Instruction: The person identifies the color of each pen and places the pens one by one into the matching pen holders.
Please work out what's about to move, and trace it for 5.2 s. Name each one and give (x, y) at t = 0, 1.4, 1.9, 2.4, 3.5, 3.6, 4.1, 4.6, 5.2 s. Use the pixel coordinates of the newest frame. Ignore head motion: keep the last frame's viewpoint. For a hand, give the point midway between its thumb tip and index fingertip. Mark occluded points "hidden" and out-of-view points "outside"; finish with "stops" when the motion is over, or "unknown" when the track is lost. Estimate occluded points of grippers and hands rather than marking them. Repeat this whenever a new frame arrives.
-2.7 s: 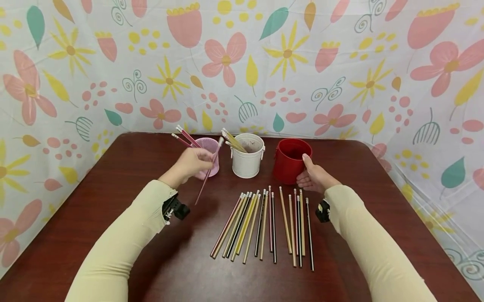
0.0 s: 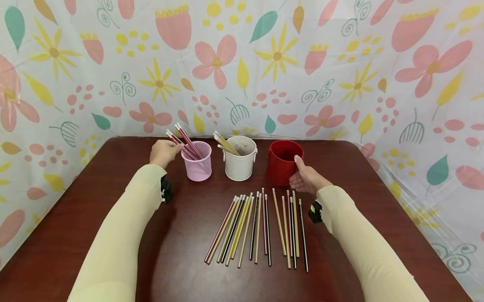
red striped pencil: (221, 229) (221, 229) (220, 228) (224, 210) (185, 156) (181, 151) (181, 122) (190, 129) (189, 144)
left hand: (189, 149) (230, 219) (231, 216) (236, 207) (197, 151) (194, 143) (191, 118) (198, 127) (201, 147)

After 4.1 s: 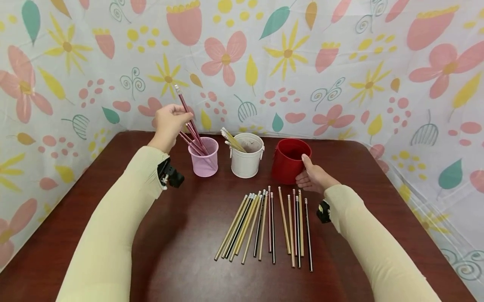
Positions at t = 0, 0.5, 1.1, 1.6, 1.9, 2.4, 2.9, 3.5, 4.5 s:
red striped pencil: (189, 117) (198, 125) (197, 140) stops
left hand: (199, 114) (206, 123) (209, 143) (203, 144) (198, 146) (197, 149) (198, 152) (221, 178) (243, 218)

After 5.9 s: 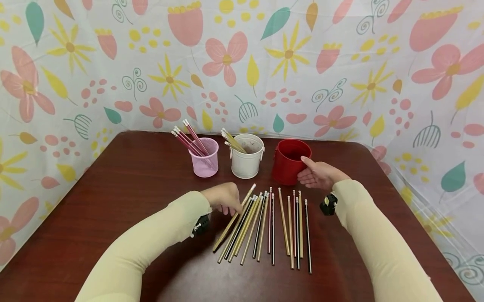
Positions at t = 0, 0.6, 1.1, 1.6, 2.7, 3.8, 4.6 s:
yellow pencil: (234, 218) (234, 143) (230, 124) (241, 145) (236, 143) stops
yellow pencil: (235, 231) (235, 231) (235, 231) (235, 231) (235, 231) (234, 231) (238, 208)
left hand: (246, 212) (242, 144) (239, 124) (249, 146) (242, 151) (245, 216) (253, 199)

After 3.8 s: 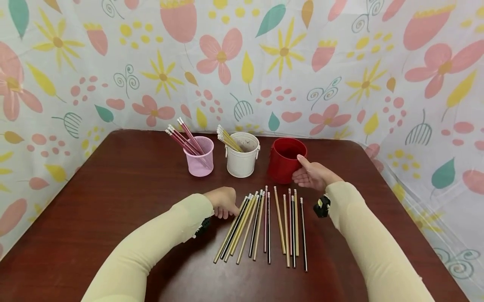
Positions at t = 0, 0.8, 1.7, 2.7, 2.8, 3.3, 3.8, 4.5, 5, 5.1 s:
yellow pencil: (230, 230) (234, 207) (231, 142) (232, 136) (232, 137) (232, 140) stops
left hand: (241, 214) (249, 197) (239, 138) (242, 134) (241, 136) (239, 142) (234, 144) (238, 154) (248, 206) (251, 208)

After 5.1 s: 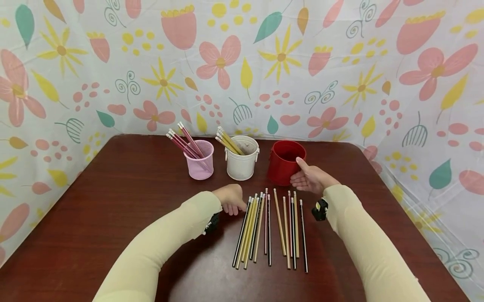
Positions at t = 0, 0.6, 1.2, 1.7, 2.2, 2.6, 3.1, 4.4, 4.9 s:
black striped pencil: (241, 232) (241, 232) (248, 197) (263, 129) (274, 147) (277, 153) stops
yellow pencil: (245, 233) (245, 233) (245, 233) (245, 233) (245, 233) (245, 233) (245, 233) (244, 234) (237, 212)
left hand: (251, 210) (252, 213) (260, 182) (267, 129) (281, 144) (283, 152) (282, 156) (258, 209) (256, 192)

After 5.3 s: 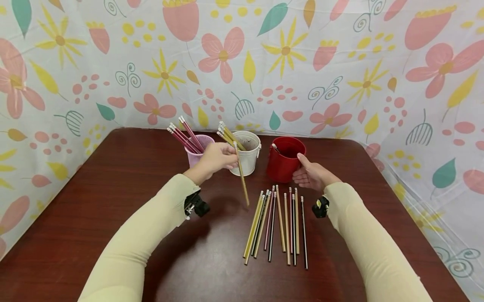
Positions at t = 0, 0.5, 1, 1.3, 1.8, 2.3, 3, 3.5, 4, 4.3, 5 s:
yellow pencil: (242, 174) (225, 124) (233, 138) stops
yellow pencil: (253, 225) (253, 225) (253, 225) (253, 225) (253, 225) (253, 225) (254, 225) (245, 222) (248, 193) (236, 183) (219, 136)
left hand: (247, 157) (224, 120) (236, 130) (236, 139) (238, 149) (257, 216) (264, 216) (258, 216) (255, 198) (245, 186) (232, 139)

